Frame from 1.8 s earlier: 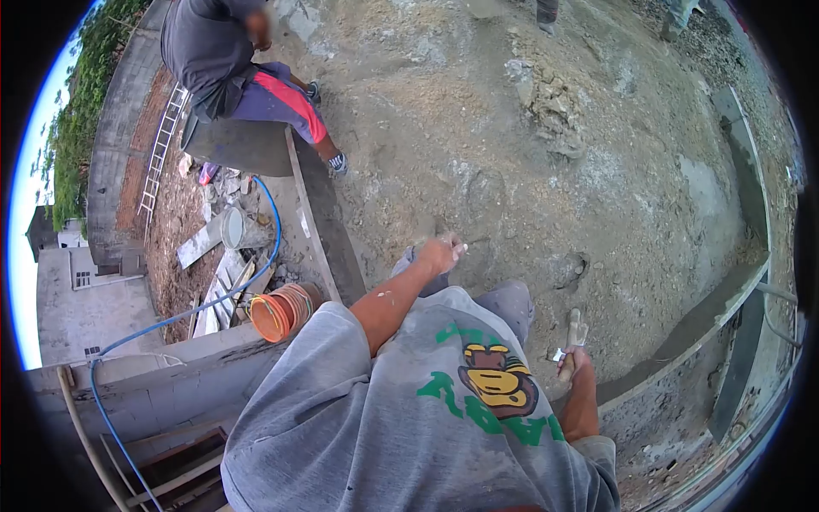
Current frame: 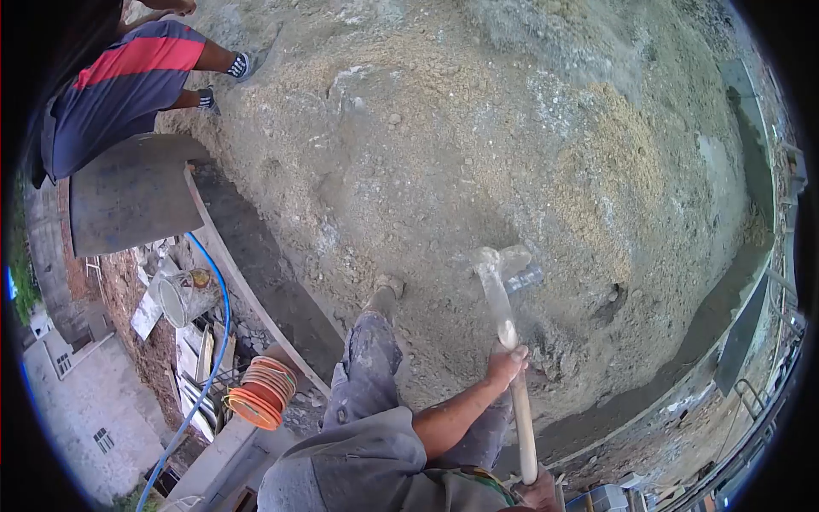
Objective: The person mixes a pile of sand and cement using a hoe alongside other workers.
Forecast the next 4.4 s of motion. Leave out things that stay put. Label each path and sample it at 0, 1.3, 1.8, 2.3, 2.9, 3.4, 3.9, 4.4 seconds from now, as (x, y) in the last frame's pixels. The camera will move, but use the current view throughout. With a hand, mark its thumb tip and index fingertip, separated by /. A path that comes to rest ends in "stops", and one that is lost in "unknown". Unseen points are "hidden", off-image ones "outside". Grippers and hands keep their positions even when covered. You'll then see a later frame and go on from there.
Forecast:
hoe with wooden handle: (508, 337) (514, 358) (350, 58) (460, 257) (369, 104) (354, 143) (478, 342) (334, 76)
left hand: (522, 344)/(517, 344) (530, 368)/(525, 369) (364, 45)/(364, 51) (473, 262)/(468, 267) (390, 124)/(373, 127) (360, 142)/(361, 144) (491, 353)/(481, 352) (353, 76)/(334, 73)
right hand: (512, 477)/(523, 463) (517, 485)/(528, 475) (372, 179)/(387, 174) (481, 392)/(493, 384) (384, 285)/(396, 275) (370, 267)/(382, 265) (488, 464)/(501, 453) (322, 213)/(330, 210)

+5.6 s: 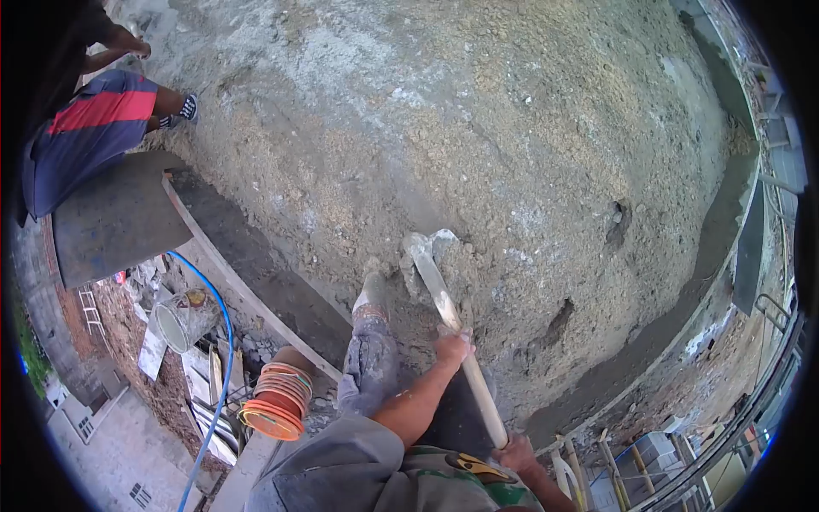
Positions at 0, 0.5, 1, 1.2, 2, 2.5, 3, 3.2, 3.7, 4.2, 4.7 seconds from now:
hoe with wooden handle: (449, 316) (355, 10) (448, 123) (455, 189) (409, 145) (340, 56) (440, 272) (496, 349) (330, 63) (299, 82) (476, 311)
left hand: (466, 326)/(464, 333) (378, 7)/(364, 12) (459, 157)/(437, 152) (468, 213)/(454, 217) (434, 177)/(428, 183) (357, 82)/(340, 86) (465, 290)/(459, 296) (511, 354)/(505, 358) (356, 74)/(337, 79) (323, 106)/(321, 115) (494, 314)/(489, 319)
right hand: (485, 451)/(495, 435) (378, 179)/(389, 165) (431, 229)/(438, 228) (450, 320)/(457, 311) (417, 316)/(431, 305) (339, 131)/(346, 139) (464, 411)/(473, 399) (489, 474)/(502, 466) (377, 278)/(390, 267) (318, 162)/(326, 168) (494, 449)/(504, 444)

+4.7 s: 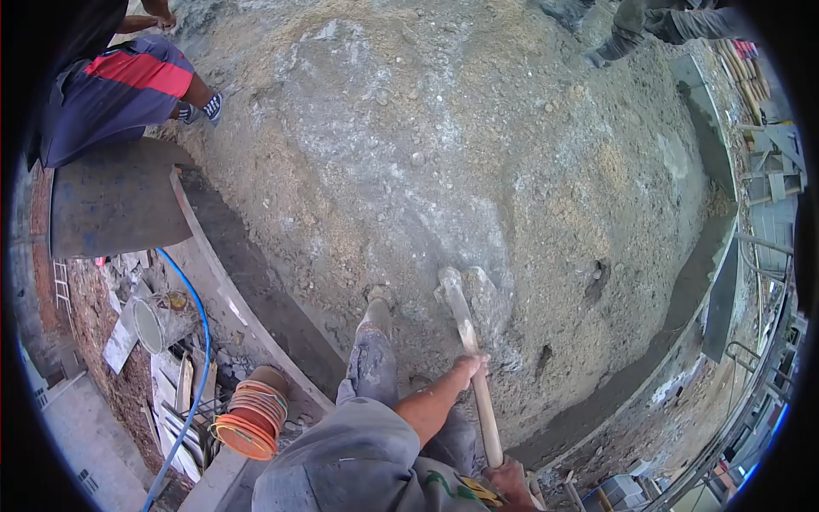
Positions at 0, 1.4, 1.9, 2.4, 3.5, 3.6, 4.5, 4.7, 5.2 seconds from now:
hoe with wooden handle: (472, 348) (397, 145) (481, 390) (363, 135) (473, 332) (487, 373) (557, 440) (551, 438) (538, 393)
left hand: (488, 352)/(483, 356) (366, 223)/(365, 229) (492, 382)/(488, 383) (370, 126)/(359, 129) (474, 328)/(462, 333) (501, 370)/(494, 371) (419, 343)/(412, 333) (313, 311)/(313, 310) (270, 244)/(273, 246)
right hand: (484, 471)/(493, 468) (424, 248)/(433, 257) (496, 498)/(507, 491) (413, 293)/(421, 284) (493, 439)/(494, 436) (497, 468)/(500, 463) (542, 488)/(543, 484) (538, 481)/(537, 481) (531, 403)/(534, 406)

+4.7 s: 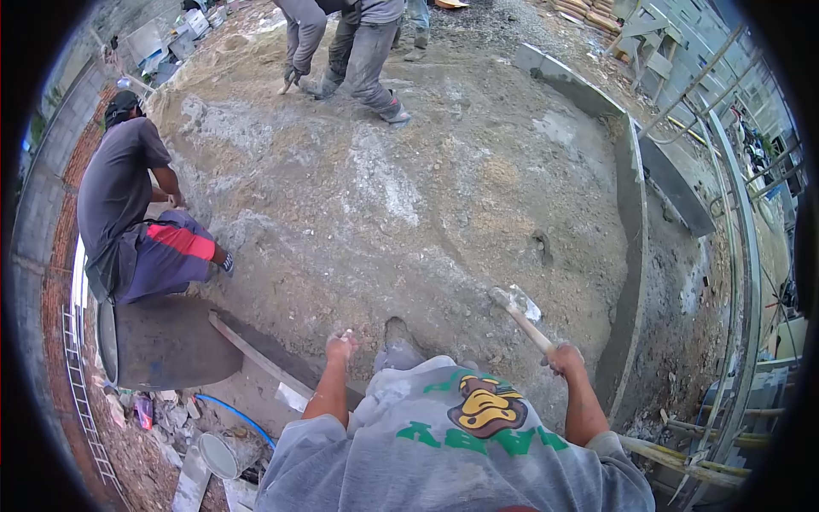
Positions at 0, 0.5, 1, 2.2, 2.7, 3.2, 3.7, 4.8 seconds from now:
hoe with wooden handle: (529, 326) (496, 304) (509, 301) (502, 298) (493, 298) (497, 296) stops
left hand: (349, 329)/(349, 332) (315, 289)/(316, 293) (323, 332)/(323, 336) (342, 322)/(340, 326) (335, 319)/(335, 325) (340, 318)/(342, 328) (342, 317)/(343, 323) (344, 315)/(344, 319)
right hand: (547, 360)/(551, 365) (495, 311)/(502, 315) (525, 311)/(531, 314) (515, 301)/(516, 299) (498, 300)/(502, 302) (507, 296)/(510, 297) stops

